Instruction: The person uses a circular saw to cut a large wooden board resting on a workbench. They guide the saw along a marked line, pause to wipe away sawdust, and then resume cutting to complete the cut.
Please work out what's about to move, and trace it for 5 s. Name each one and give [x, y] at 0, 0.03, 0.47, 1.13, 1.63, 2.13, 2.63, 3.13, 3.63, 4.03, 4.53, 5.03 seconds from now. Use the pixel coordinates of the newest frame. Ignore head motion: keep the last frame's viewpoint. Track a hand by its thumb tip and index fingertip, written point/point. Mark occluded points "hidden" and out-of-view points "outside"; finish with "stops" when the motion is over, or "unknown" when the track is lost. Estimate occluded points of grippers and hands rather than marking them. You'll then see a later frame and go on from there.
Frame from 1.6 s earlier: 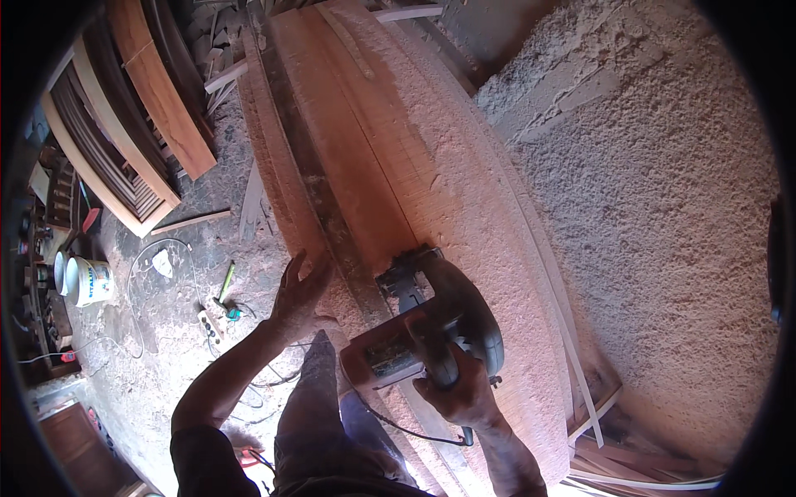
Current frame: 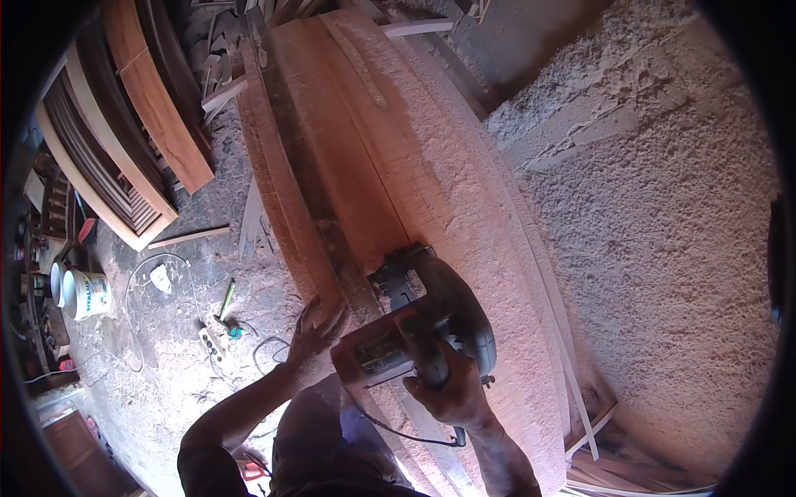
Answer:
red and grey circular saw: [419, 326] [418, 323] [414, 311] [403, 286] [396, 273] [395, 272] [389, 261] [380, 240] [370, 220] [366, 210] [357, 191] [351, 177]
left hand: [338, 348]/[348, 316] [339, 348]/[348, 316] [349, 353]/[355, 326] [360, 358]/[348, 312] [346, 354]/[343, 315] [296, 269]/[299, 202] [297, 267]/[299, 203] [298, 271]/[300, 206] [298, 271]/[302, 207] [298, 270]/[302, 210] [296, 257]/[305, 215] [301, 263]/[309, 226]
right hand: [410, 381]/[416, 345] [409, 379]/[416, 346] [403, 366]/[411, 334] [390, 341]/[401, 313] [385, 331]/[394, 285] [383, 331]/[392, 284] [378, 319]/[386, 285] [367, 296]/[377, 266] [359, 276]/[367, 242] [352, 264]/[363, 236] [344, 243]/[355, 214] [337, 226]/[350, 201]

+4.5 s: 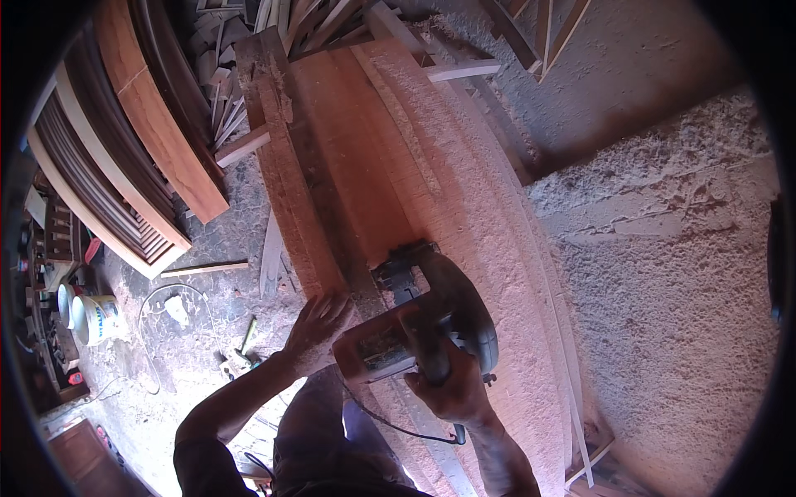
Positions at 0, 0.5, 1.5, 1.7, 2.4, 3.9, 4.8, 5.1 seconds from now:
red and grey circular saw: [420, 321] [415, 306] [401, 279] [400, 277] [400, 277] [371, 214] [359, 187] [355, 178]
left hand: [340, 342]/[349, 305] [345, 346]/[351, 310] [353, 352]/[351, 308] [331, 320]/[328, 265] [310, 282]/[311, 221] [311, 265]/[318, 232] [322, 278]/[323, 242] [320, 288]/[323, 251]
right hand: [411, 376]/[419, 345] [405, 363]/[414, 333] [390, 336]/[400, 303] [392, 337]/[402, 303] [390, 337]/[398, 303] [361, 267]/[373, 240] [347, 237]/[360, 209] [342, 226]/[356, 199]

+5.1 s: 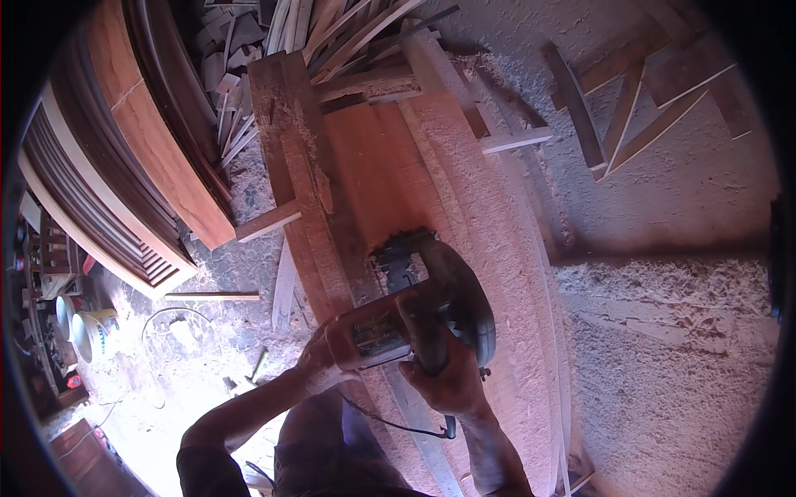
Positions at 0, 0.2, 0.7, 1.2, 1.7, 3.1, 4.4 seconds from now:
red and grey circular saw: [415, 309] [415, 303] [415, 302] [408, 285] [402, 265] [388, 222] [375, 187]
left hand: [360, 376]/[361, 338] [356, 373]/[362, 338] [321, 300]/[331, 239] [319, 300]/[330, 241] [319, 294]/[330, 244] [325, 294]/[335, 267] [323, 277]/[327, 238]
right hand: [405, 366]/[415, 333] [404, 361]/[416, 328] [405, 363]/[415, 331] [399, 346]/[410, 312] [391, 326]/[403, 291] [375, 277]/[387, 251] [361, 239]/[374, 217]

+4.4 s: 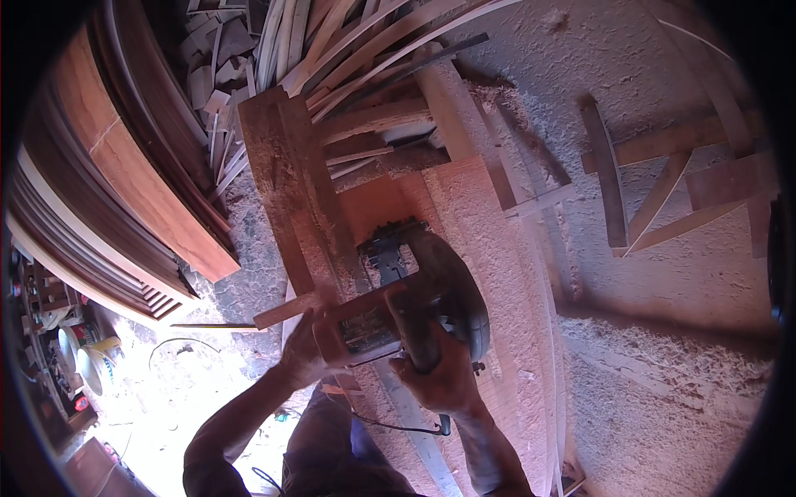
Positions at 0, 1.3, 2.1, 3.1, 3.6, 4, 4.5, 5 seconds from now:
red and grey circular saw: [405, 301] [396, 272] [385, 247] [371, 211] [366, 198] [360, 183] [355, 170] [350, 158]
right hand: [396, 360]/[406, 334] [385, 337]/[396, 300] [378, 311]/[389, 280] [365, 273]/[379, 243] [358, 259]/[373, 230] [353, 238]/[364, 212] [347, 221]/[360, 199] [342, 205]/[355, 188]

